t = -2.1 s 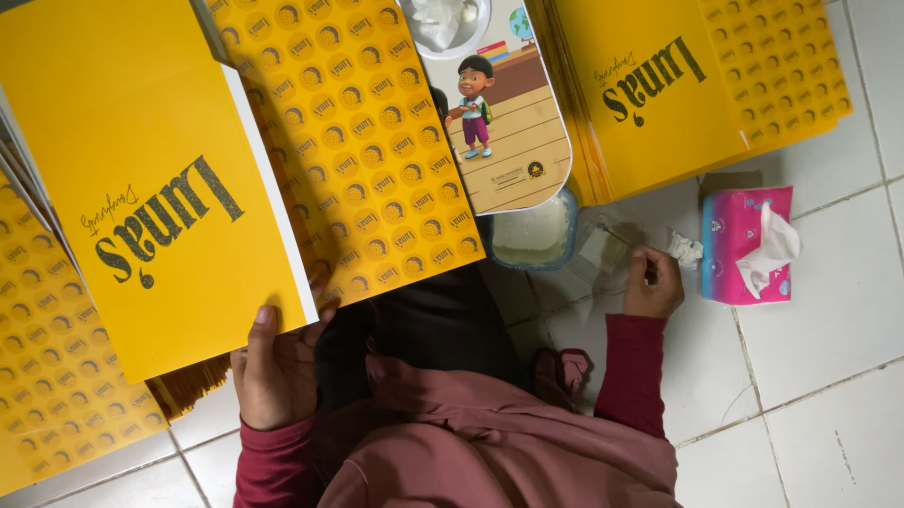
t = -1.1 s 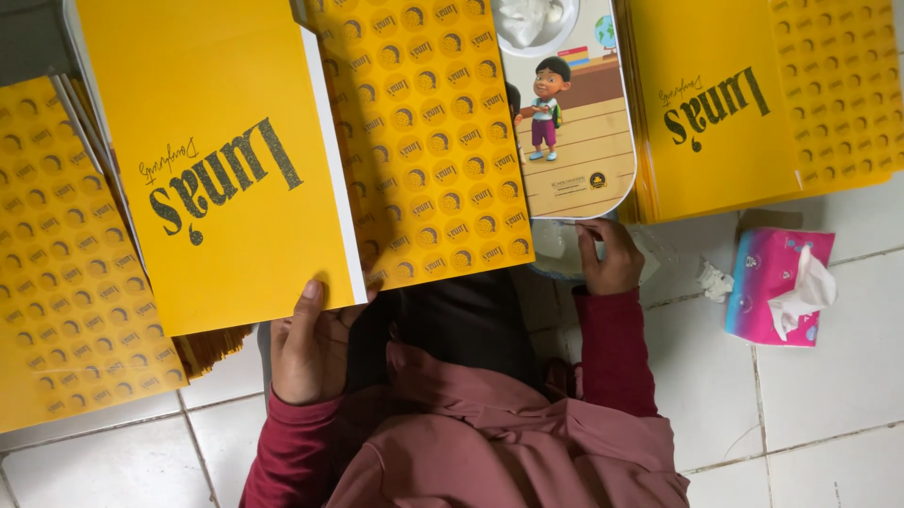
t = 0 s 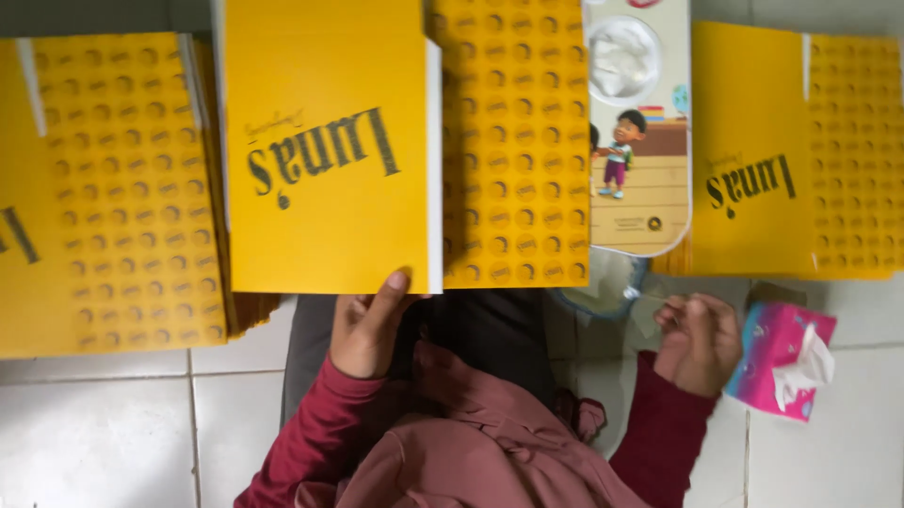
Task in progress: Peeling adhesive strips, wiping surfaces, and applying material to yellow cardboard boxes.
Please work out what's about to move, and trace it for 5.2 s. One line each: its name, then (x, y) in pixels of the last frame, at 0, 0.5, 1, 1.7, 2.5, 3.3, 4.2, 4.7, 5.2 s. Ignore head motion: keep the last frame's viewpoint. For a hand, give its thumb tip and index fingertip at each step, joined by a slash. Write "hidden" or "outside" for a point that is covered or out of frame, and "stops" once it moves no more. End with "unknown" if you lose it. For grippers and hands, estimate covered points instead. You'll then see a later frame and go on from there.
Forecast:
yellow Luna's cardboard box: (395, 124) (394, 116) (385, 116) (381, 114) (384, 116) (399, 110) (392, 103) (392, 117) (389, 123)
thin glue applicator stick: (664, 301) (501, 293) (482, 229) (468, 228) (465, 245) (485, 198) (472, 182) (650, 303) (623, 279)
left hand: (394, 271)/(397, 250) (412, 281)/(418, 258) (408, 283)/(415, 258) (408, 281)/(418, 262) (405, 283)/(420, 260) (415, 290)/(427, 266) (421, 280)/(421, 252) (406, 269)/(417, 255) (355, 251)/(350, 217)
right hand: (693, 302)/(698, 301) (512, 296)/(525, 288) (491, 228)/(502, 230) (479, 231)/(482, 226) (482, 247)/(485, 245) (505, 204)/(520, 203) (499, 191)/(494, 184) (681, 305)/(696, 317) (627, 278)/(629, 276)

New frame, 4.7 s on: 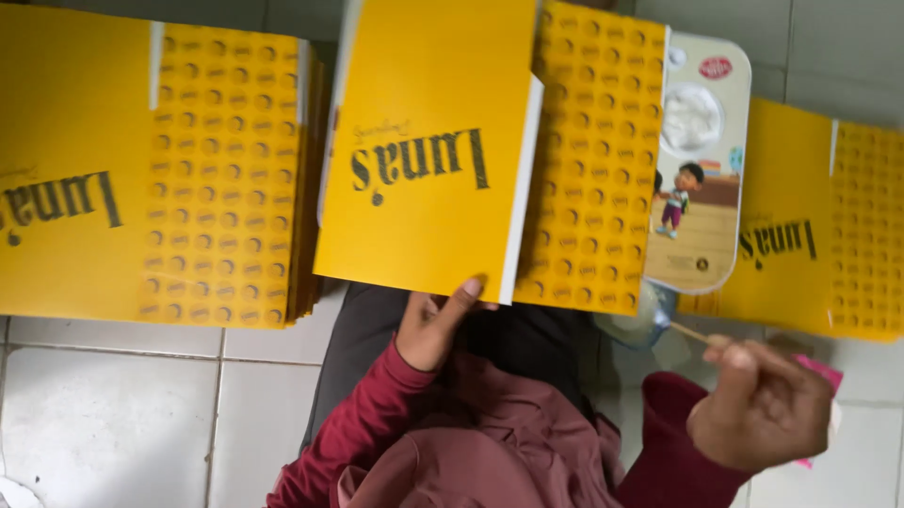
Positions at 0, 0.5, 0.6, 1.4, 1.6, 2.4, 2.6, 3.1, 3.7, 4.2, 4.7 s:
yellow Luna's cardboard box: (487, 141) (471, 145) (468, 148) (490, 140) (487, 140) (495, 137) (505, 135) (498, 131) (501, 132) (496, 135) (502, 128)
thin glue applicator stick: (706, 339) (651, 316) (649, 314) (643, 308) (651, 309) (712, 340) (660, 292) (611, 186) (587, 218) (580, 213) (599, 184)
left hand: (479, 280)/(486, 269) (426, 258)/(420, 226) (422, 262)/(409, 236) (454, 250)/(441, 221) (453, 251)/(442, 224) (484, 280)/(485, 262) (489, 282)/(489, 257) (485, 277)/(490, 265) (484, 275)/(491, 271) (486, 277)/(493, 272) (485, 285)/(490, 264)
right hand: (737, 343)/(750, 356) (655, 316)/(658, 314) (651, 312)/(653, 312) (646, 304)/(650, 306) (661, 307)/(663, 307) (748, 346)/(752, 349) (689, 297)/(698, 303) (628, 192)/(642, 191) (605, 229)/(614, 221) (600, 220)/(600, 214) (617, 189)/(627, 190)

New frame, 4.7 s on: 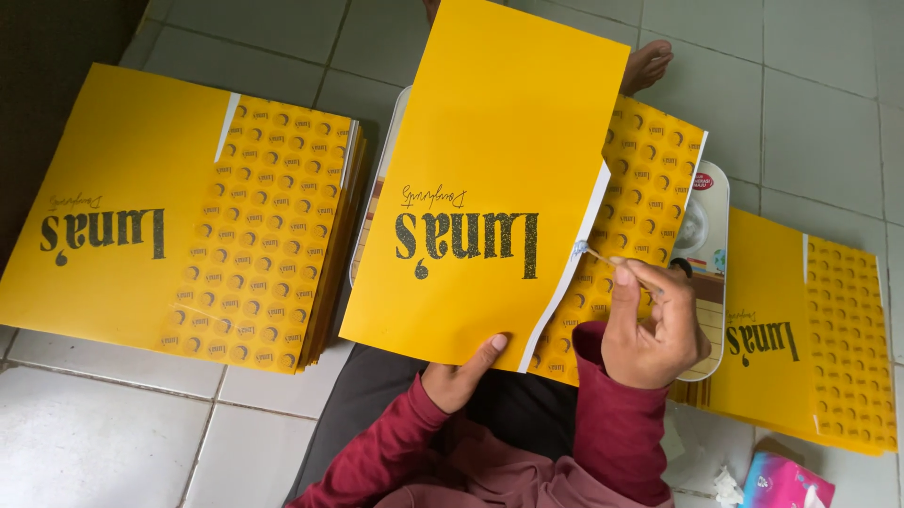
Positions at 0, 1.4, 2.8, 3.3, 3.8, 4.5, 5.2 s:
thin glue applicator stick: (612, 262) (634, 310) (674, 405) (728, 429) (651, 254) (623, 245) (615, 245)
left hand: (500, 344)/(504, 325) (499, 341)/(502, 321) (473, 315)/(465, 284) (489, 334)/(478, 301) (496, 340)/(499, 310) (490, 332)/(496, 304) (490, 332)/(498, 306)
right hand: (627, 268)/(635, 269) (654, 314)/(665, 313) (687, 409)/(692, 418) (761, 440)/(761, 442) (673, 257)/(680, 262) (646, 242)/(651, 242) (638, 245)/(645, 246)

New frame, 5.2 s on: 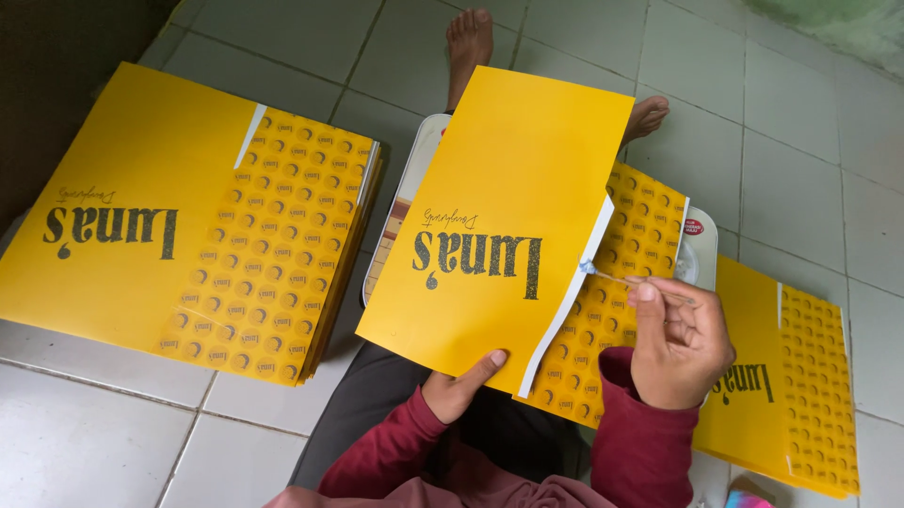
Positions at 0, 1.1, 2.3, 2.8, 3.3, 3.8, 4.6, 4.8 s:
thin glue applicator stick: (627, 282) (628, 265) (626, 263) (646, 216) (633, 273) (655, 208) (634, 226) (635, 221)
right hand: (648, 284)/(655, 285) (645, 267)/(652, 268) (641, 264)/(647, 264) (665, 212)/(666, 215) (648, 269)/(653, 271) (671, 203)/(673, 208) (644, 226)/(648, 226) (647, 223)/(649, 225)

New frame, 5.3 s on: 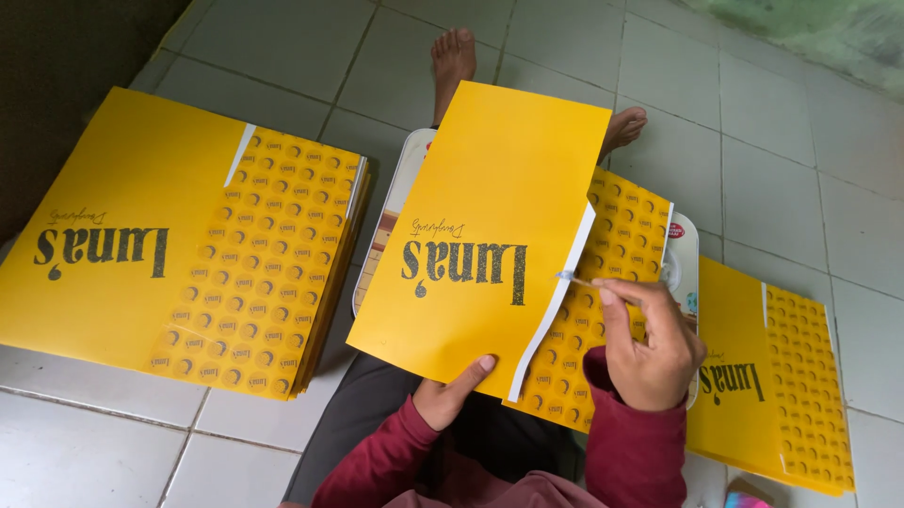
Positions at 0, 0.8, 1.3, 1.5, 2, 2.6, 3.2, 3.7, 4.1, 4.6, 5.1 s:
yellow Luna's cardboard box: (517, 258) (520, 262) (538, 266) (514, 253) (518, 252) (540, 258) (550, 256) (543, 252) stops
thin glue applicator stick: (596, 286) (612, 415) (678, 468) (643, 439) (655, 438) (631, 448) (669, 469) (608, 411) (617, 427) (596, 417) (612, 412)
left hand: (487, 363)/(494, 339) (493, 365)/(496, 336) (478, 373)/(475, 320) (467, 370)/(458, 322) (476, 366)/(466, 325) (498, 377)/(494, 342) (542, 354)/(542, 376) (542, 345)/(544, 364) (542, 345)/(544, 364) (541, 342)/(550, 370) (538, 342)/(543, 362)
right hand: (608, 287)/(614, 286) (624, 427)/(626, 423) (684, 468)/(689, 470) (645, 439)/(645, 437) (668, 446)/(669, 446) (638, 445)/(642, 443) outside/(708, 497) (617, 431)/(633, 439) (631, 445)/(647, 451) (606, 431)/(613, 436) (625, 433)/(637, 440)

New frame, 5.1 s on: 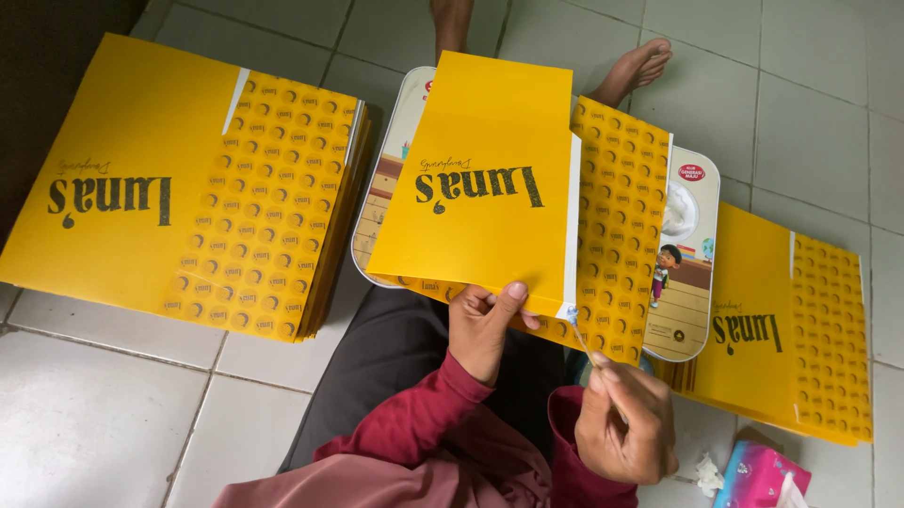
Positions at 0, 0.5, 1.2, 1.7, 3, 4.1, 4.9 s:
yellow Luna's cardboard box: (528, 190) (542, 199) (542, 203) (531, 202) (527, 192) (529, 195) (520, 199)
thin glue applicator stick: (586, 349) (724, 423) (687, 435) hidden hidden hidden hidden
left hand: (524, 286)/(529, 307) (508, 297)/(510, 284) (479, 280)/(482, 261) (496, 293)/(493, 268) (499, 299)/(490, 269) (503, 300)/(499, 277) (500, 289)/(495, 274)
right hand: (599, 369)/(610, 376) (754, 448)/(762, 450) (686, 468)/(700, 460) (550, 370)/(544, 356) (590, 345)/(622, 315) (575, 335)/(581, 315) (537, 318)/(526, 321)

